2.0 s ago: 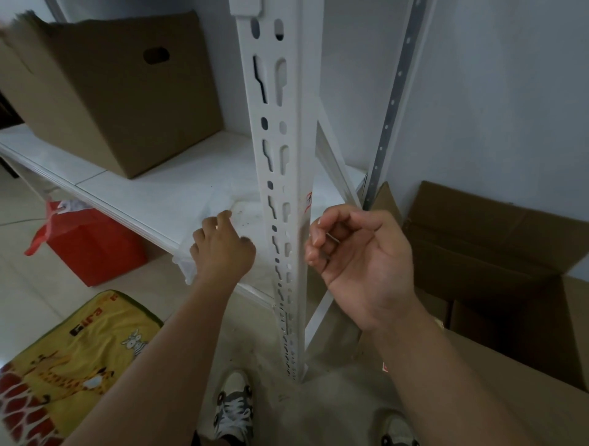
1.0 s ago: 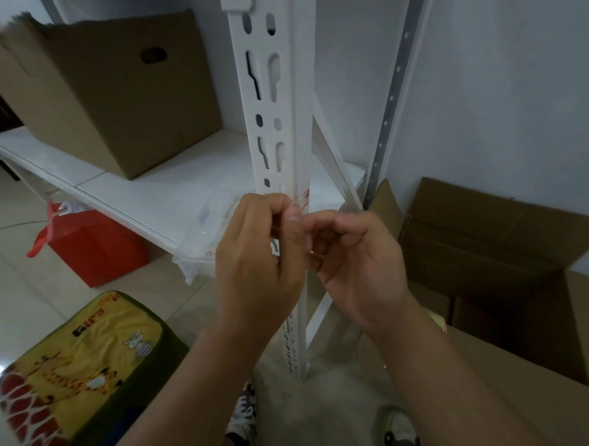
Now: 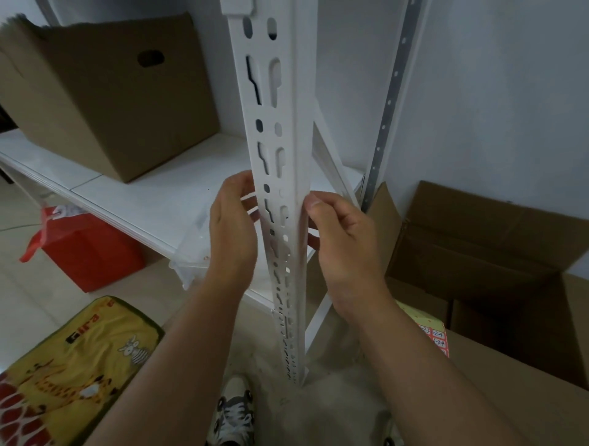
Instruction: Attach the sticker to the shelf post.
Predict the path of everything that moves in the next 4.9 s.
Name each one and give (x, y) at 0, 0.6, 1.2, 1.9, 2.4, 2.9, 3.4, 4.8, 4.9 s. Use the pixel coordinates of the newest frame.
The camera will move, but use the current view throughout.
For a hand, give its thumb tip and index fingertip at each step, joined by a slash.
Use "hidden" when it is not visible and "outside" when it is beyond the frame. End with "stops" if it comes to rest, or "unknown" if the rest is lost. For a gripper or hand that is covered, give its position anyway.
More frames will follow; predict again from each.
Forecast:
left hand: (235, 179)/(265, 175) (245, 175)/(294, 199) (248, 176)/(293, 197) (247, 180)/(296, 193) (247, 180)/(295, 192) (256, 180)/(295, 192) (247, 177)/(291, 201) (246, 181)/(297, 192) (248, 183)/(297, 191)
right hand: (306, 196)/(292, 198) (309, 196)/(291, 202) (305, 207)/(290, 206) (304, 203)/(292, 199) (308, 202)/(307, 213) (308, 198)/(303, 208) (306, 213)/(300, 221) (304, 200)/(287, 213) (304, 202)/(286, 212)

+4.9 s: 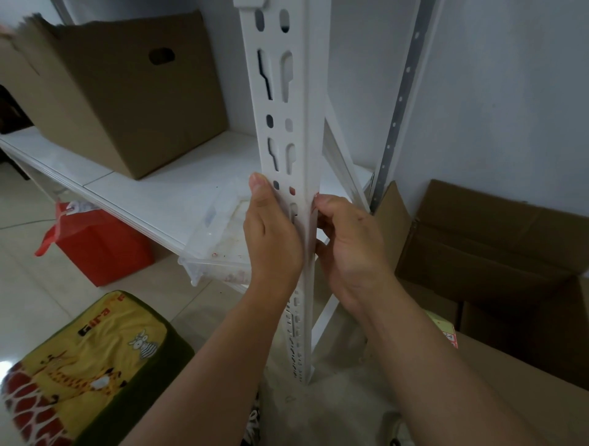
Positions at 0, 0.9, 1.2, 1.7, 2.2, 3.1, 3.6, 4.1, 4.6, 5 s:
left hand: (257, 180)/(306, 188) (256, 180)/(305, 182) (256, 179)/(304, 184) (255, 180)/(305, 185) (258, 177)/(303, 203) (256, 176)/(296, 202) (264, 178)/(306, 193) (311, 206)/(303, 182) (333, 213)/(347, 213) (341, 214)/(355, 212)
right hand: (313, 199)/(295, 209) (309, 201)/(299, 206) (309, 202)/(300, 199) (308, 227)/(284, 201) (314, 190)/(309, 204) (305, 204)/(301, 214) (328, 207)/(312, 215) (335, 208)/(330, 221) (338, 223)/(310, 236) (338, 224)/(306, 234)

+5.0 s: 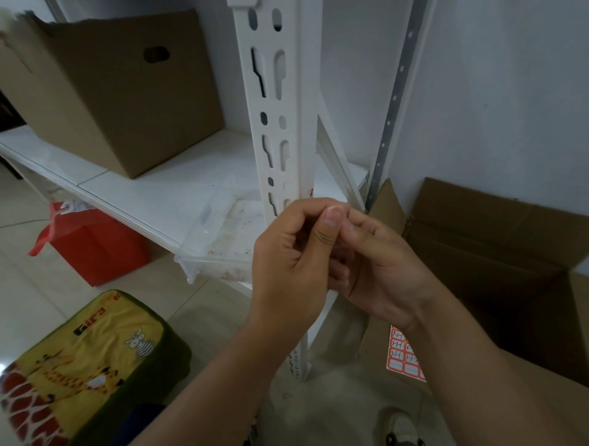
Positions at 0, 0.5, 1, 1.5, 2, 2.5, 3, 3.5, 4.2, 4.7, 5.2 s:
left hand: (334, 210)/(348, 207) (348, 211)/(356, 221) (342, 209)/(359, 224) (342, 208)/(354, 209) (330, 206)/(344, 226) (220, 178)/(233, 218) (232, 224)/(237, 217) (251, 184)/(287, 199) (258, 189)/(297, 196) (258, 194)/(299, 198) (257, 194)/(292, 194)
right hand: (332, 219)/(301, 230) (339, 230)/(321, 215) (348, 220)/(322, 230) (349, 210)/(313, 235) (340, 213)/(312, 235) (358, 198)/(329, 244) (317, 209)/(316, 193) (310, 216)/(315, 193) (314, 209)/(317, 196) (315, 206)/(315, 199) (311, 189)/(304, 185)

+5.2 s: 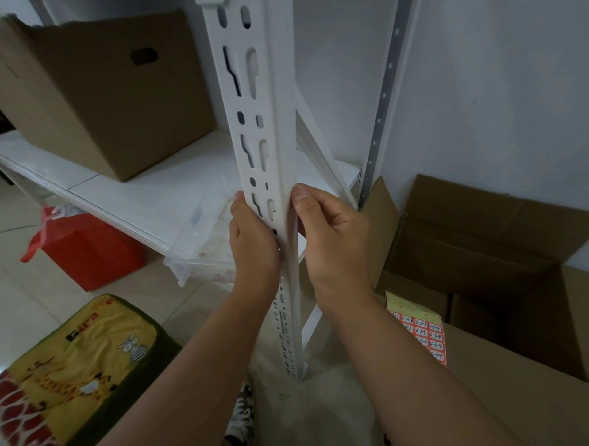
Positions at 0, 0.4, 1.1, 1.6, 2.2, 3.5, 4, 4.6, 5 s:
right hand: (293, 188)/(285, 184) (297, 189)/(278, 194) (297, 188)/(283, 181) (296, 188)/(283, 189) (301, 185)/(283, 190) (301, 191)/(285, 189) (303, 195)/(298, 188) (303, 197)/(301, 191) (301, 199)/(300, 193)

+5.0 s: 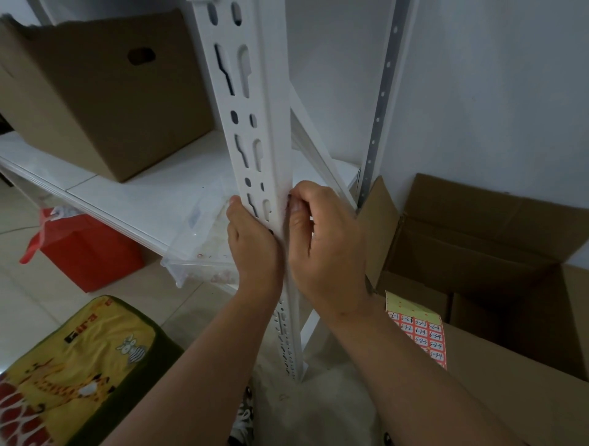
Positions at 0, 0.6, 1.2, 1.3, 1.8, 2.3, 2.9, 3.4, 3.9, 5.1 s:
left hand: (239, 196)/(275, 201) (236, 198)/(271, 198) (236, 199)/(272, 206) (237, 198)/(272, 206) (236, 199)/(272, 206) (237, 201)/(272, 209) (235, 200)/(273, 205) (237, 200)/(273, 208) (235, 199)/(272, 202) (253, 191)/(273, 217)
right hand: (298, 199)/(296, 193) (296, 190)/(292, 189) (290, 188)/(292, 197) (288, 188)/(290, 199) (291, 193)/(288, 194) (296, 200)/(294, 196) (293, 215)/(290, 211) (293, 193)/(290, 188) (301, 192)/(296, 196) (315, 198)/(314, 220)

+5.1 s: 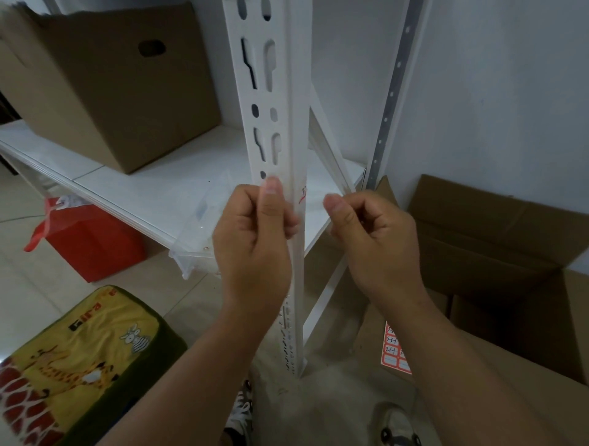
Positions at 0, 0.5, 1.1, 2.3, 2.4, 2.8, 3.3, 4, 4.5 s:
left hand: (269, 183)/(288, 210) (235, 188)/(245, 216) (236, 190)/(249, 214) (304, 187)/(239, 148) (303, 189)/(239, 149) (303, 190)/(242, 150) (301, 189)/(240, 152) (304, 190)/(244, 147) (296, 203)/(239, 148)
right hand: (330, 193)/(326, 215) (307, 211)/(304, 187) (311, 210)/(303, 188) (334, 200)/(325, 188) (335, 200)/(324, 190) (341, 205)/(326, 194) (345, 201)/(333, 194) (355, 202)/(342, 200) (310, 198)/(302, 188)

